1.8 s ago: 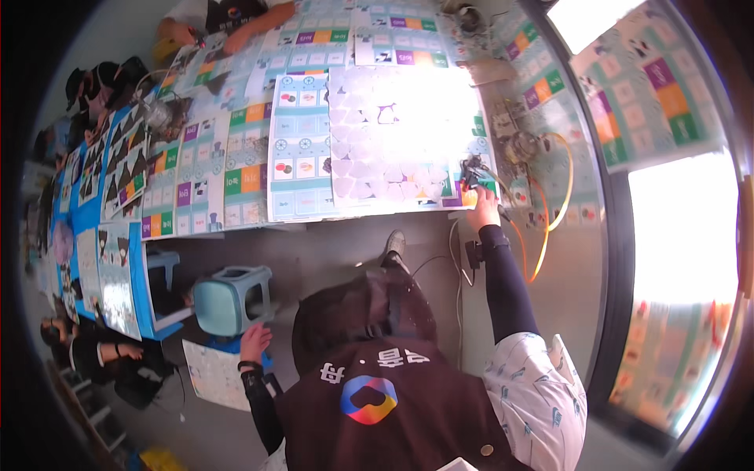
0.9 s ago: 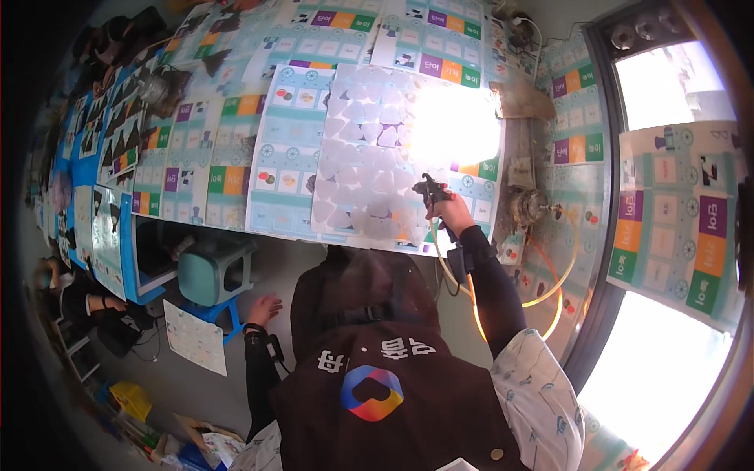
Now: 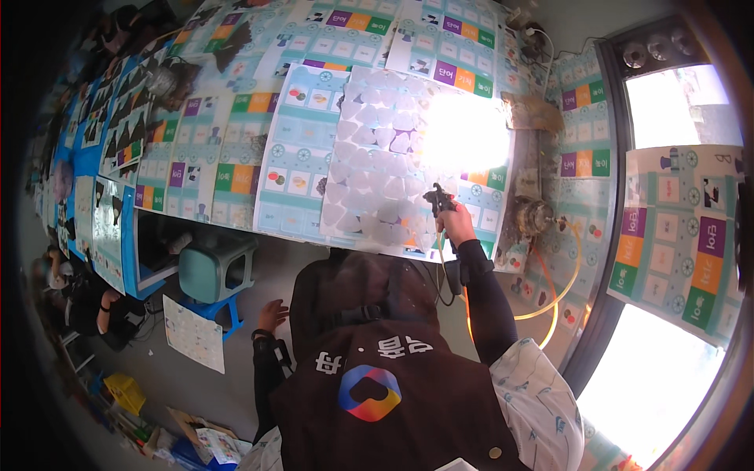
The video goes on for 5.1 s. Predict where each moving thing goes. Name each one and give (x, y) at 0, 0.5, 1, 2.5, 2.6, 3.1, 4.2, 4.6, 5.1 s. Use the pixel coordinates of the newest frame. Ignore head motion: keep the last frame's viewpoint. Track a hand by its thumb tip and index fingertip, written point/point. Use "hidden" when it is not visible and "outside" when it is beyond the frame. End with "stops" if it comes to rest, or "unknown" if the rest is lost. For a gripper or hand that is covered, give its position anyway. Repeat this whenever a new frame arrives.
black spray gun with hoses: (439, 200) (459, 196) (445, 198) (444, 231) (433, 231) (428, 222) (428, 243) (424, 244) (427, 254)
left hand: (277, 302)/(282, 301) (303, 290)/(306, 288) (302, 296)/(272, 275) (328, 351)/(341, 332) (292, 270)/(288, 265) (281, 324)/(285, 324) (278, 313)/(283, 312) stops
right hand: (443, 215)/(439, 213) (462, 203)/(458, 197) (452, 208)/(444, 204) (449, 250)/(443, 237) (439, 248)/(432, 239) (432, 236)/(429, 232) (434, 259)/(432, 256) (431, 261)/(428, 251) (432, 267)/(431, 262)

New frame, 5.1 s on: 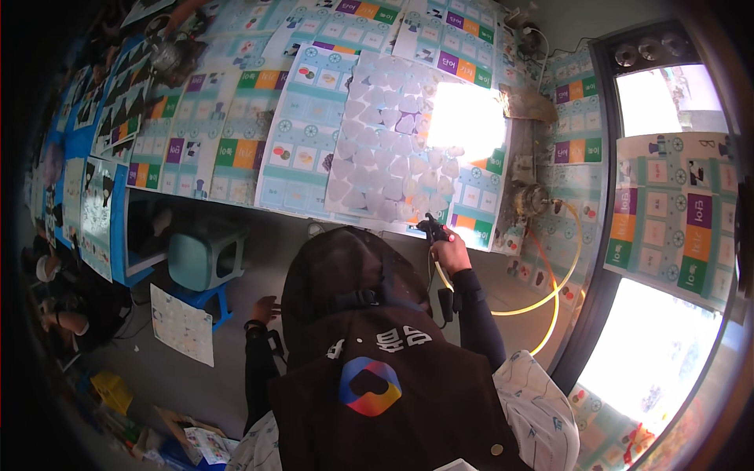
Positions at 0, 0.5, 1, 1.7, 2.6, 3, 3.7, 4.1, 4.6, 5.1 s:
black spray gun with hoses: (434, 230) (418, 224) (409, 223) (425, 210) (423, 199) (432, 198) (431, 197) (437, 200) (440, 202) (448, 204)
left hand: (271, 298)/(276, 297) (271, 300)/(276, 299) (275, 306)/(280, 304) (269, 298)/(273, 297) (279, 219)/(283, 214) (338, 230)/(345, 216) (357, 219)/(360, 196) (369, 214)/(371, 194) (378, 215)/(377, 196) (377, 211)/(378, 200)
right hand: (436, 245)/(435, 240) (422, 246)/(421, 238) (416, 238)/(414, 227) (424, 231)/(423, 221) (428, 213)/(425, 210) (432, 217)/(429, 212) (437, 218)/(426, 203) (442, 220)/(433, 208) (444, 221)/(433, 204) (448, 226)/(442, 215)

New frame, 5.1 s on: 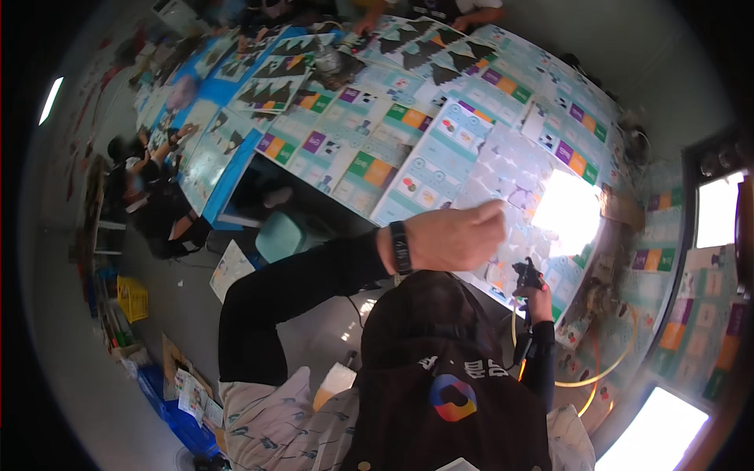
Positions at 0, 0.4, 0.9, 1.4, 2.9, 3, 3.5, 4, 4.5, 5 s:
black spray gun with hoses: (528, 274) (524, 252) (519, 244) (511, 249) (522, 223) (523, 222) (536, 203) (537, 203) (540, 184) (536, 181)
left hand: (480, 242)/(482, 234) (369, 281)/(366, 279) (340, 311)/(342, 311) (341, 282)/(344, 284) (347, 304)/(351, 302) (348, 304)/(351, 302) (346, 307)/(350, 307) (345, 306)/(349, 305) (345, 305)/(348, 304) (343, 318)/(346, 315)
right hand: (522, 293)/(520, 283) (518, 268)/(519, 261) (518, 259)/(516, 257) (512, 261)/(509, 260) (523, 238)/(521, 239) (523, 236)/(521, 236) (533, 217)/(530, 219) (533, 218)/(532, 221) (538, 197)/(536, 199) (538, 193)/(536, 199)

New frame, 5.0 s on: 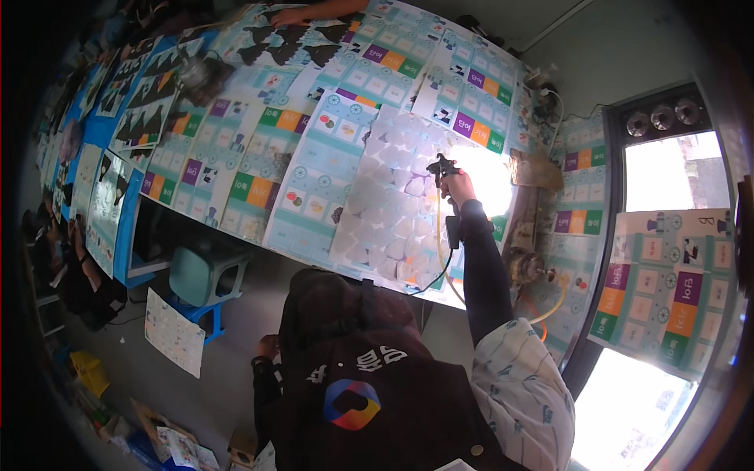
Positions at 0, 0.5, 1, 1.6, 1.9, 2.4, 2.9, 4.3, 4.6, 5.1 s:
black spray gun with hoses: (443, 168) (453, 161) (450, 148) (456, 149) (464, 140) (467, 134) (461, 134) (443, 140) stops
left hand: (276, 337)/(278, 333) (278, 333)/(281, 331) (284, 345)/(284, 340) (281, 342)/(282, 337) (279, 339)/(280, 336) (279, 342)/(281, 338) (280, 342)/(281, 339) (284, 350)/(285, 345) (282, 348)/(283, 344) (244, 302)/(246, 303)
right hand: (447, 181)/(445, 187) (452, 176)/(448, 174) (452, 160)/(451, 165) (454, 163)/(452, 166) (461, 150)/(458, 155) (464, 144)/(461, 150) (458, 145)/(457, 148) (443, 152)/(442, 157) (440, 149)/(439, 153) (440, 155)/(437, 155)

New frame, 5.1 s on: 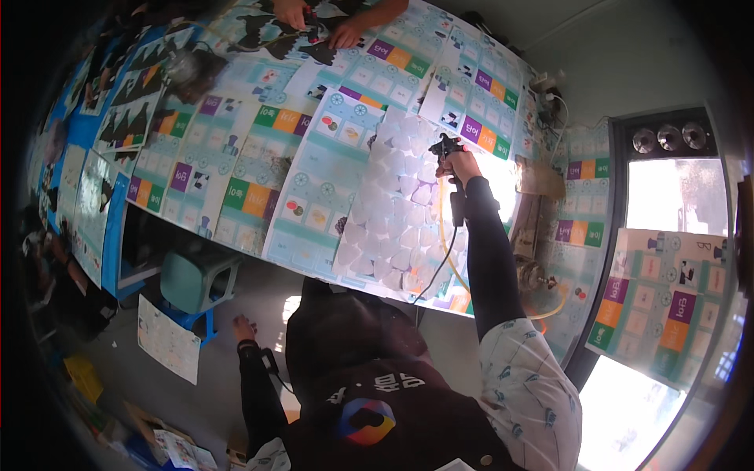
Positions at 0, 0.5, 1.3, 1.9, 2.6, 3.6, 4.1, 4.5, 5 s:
black spray gun with hoses: (445, 147) (447, 174) (437, 191) (437, 190) (425, 222) (423, 245) (422, 239) (426, 255) (414, 268)
left hand: (240, 313)/(241, 313) (256, 263)/(253, 261) (244, 249)/(241, 247) (244, 243)/(238, 247) (239, 239)/(242, 240) (248, 244)/(245, 246) (251, 246)/(258, 245) (252, 248)/(254, 250) (242, 242)/(237, 242)
right hand: (447, 164)/(444, 162) (440, 187)/(438, 192) (437, 206)/(435, 211) (438, 206)/(435, 210) (429, 238)/(427, 239) (424, 262)/(424, 259) (423, 255)/(423, 251) (428, 273)/(425, 268) (418, 284)/(418, 274)

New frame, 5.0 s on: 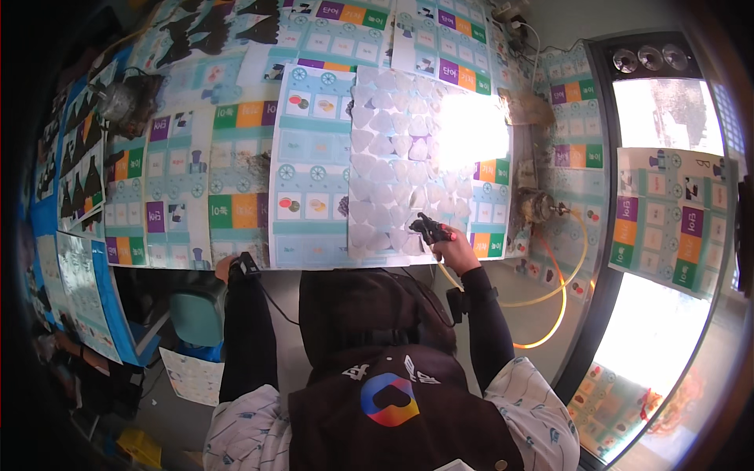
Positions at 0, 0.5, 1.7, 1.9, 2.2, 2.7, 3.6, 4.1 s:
black spray gun with hoses: (429, 228) (432, 223) (437, 246) (422, 256) (409, 254) (406, 251) (411, 224) (408, 211)
left hand: (236, 256)/(231, 257) (239, 255)/(239, 256) (260, 256)/(255, 255) (239, 257)/(237, 259) (242, 261)/(237, 260) (237, 280)/(237, 263) (235, 269)/(234, 262) (240, 263)/(235, 264)
right hand: (438, 244)/(434, 233) (437, 240)/(433, 230) (446, 263)/(444, 255) (431, 273)/(428, 261) (421, 268)/(418, 258) (415, 264)/(414, 253) (420, 242)/(417, 229) (418, 227)/(415, 220)

